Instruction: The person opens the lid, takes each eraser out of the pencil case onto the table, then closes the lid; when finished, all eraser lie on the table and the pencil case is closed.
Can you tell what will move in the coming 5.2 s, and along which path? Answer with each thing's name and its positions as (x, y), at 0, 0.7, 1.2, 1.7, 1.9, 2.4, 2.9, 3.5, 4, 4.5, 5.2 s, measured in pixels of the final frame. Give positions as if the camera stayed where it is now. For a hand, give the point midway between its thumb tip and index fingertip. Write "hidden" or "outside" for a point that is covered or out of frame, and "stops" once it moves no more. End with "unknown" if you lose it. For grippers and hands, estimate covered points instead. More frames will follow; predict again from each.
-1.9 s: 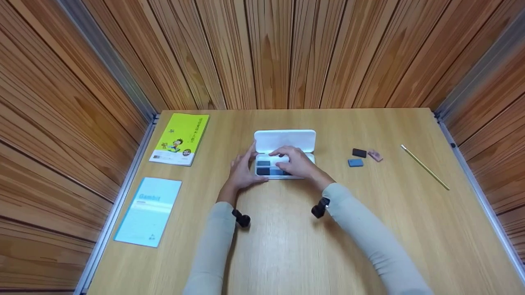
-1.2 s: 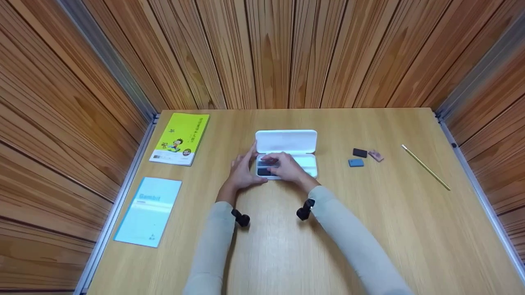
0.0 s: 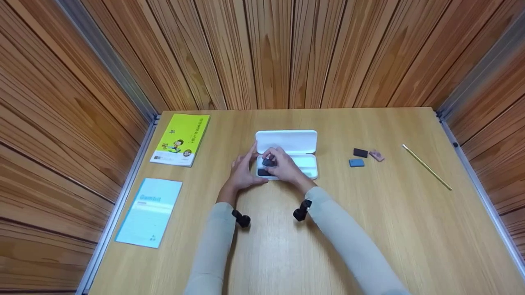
gray eraser: (268, 162) (274, 158) (289, 157) (307, 155) (314, 154) (329, 149) stops
right hand: (268, 164) (274, 160) (287, 158) (306, 156) (314, 155) (329, 149) (332, 150) (333, 151) (331, 159) (320, 167) (308, 171)

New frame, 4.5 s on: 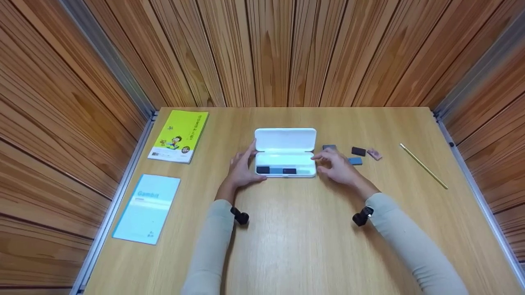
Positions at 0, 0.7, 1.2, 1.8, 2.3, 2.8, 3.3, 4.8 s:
pale green eraser: (303, 170) (303, 170) (301, 171) (301, 172) (302, 170) (307, 169) (313, 164) (332, 157)
right hand: (319, 165) (306, 169) (304, 172) (304, 173) (305, 175) (308, 172) (314, 166) (334, 158)

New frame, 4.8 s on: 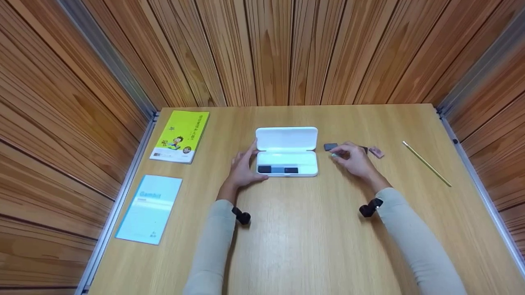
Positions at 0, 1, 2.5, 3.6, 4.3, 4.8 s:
right hand: (336, 156) (332, 159) (297, 170) (293, 172) (289, 174) (289, 175)

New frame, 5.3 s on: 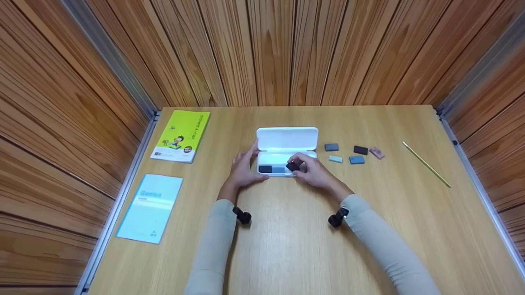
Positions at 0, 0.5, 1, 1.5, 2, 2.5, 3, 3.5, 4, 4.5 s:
black eraser: (293, 167) (293, 164) (301, 161) (319, 154) (346, 153) (371, 156) (374, 162) stops
right hand: (294, 168) (295, 166) (302, 161) (322, 155) (350, 153) (373, 156) (377, 162) (376, 162) (374, 161) (356, 165)

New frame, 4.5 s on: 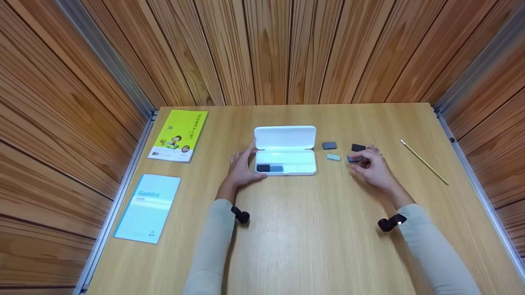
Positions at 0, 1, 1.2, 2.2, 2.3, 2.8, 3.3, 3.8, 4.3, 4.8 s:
right hand: (354, 164) (312, 166) (304, 166) (287, 171) (286, 170) (283, 170) stops

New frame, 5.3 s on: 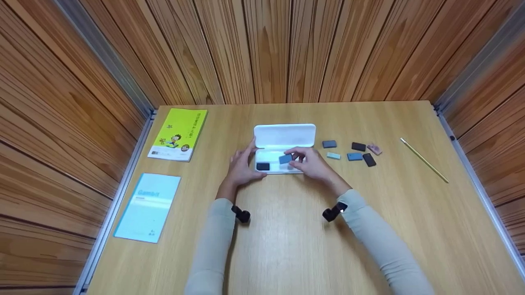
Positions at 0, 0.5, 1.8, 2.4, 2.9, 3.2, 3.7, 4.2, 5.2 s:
blue eraser: (285, 159) (310, 149) (344, 149) stops
right hand: (291, 159) (315, 149) (349, 147) (348, 145) (349, 145) (347, 147) (333, 156) (312, 163) (277, 166)

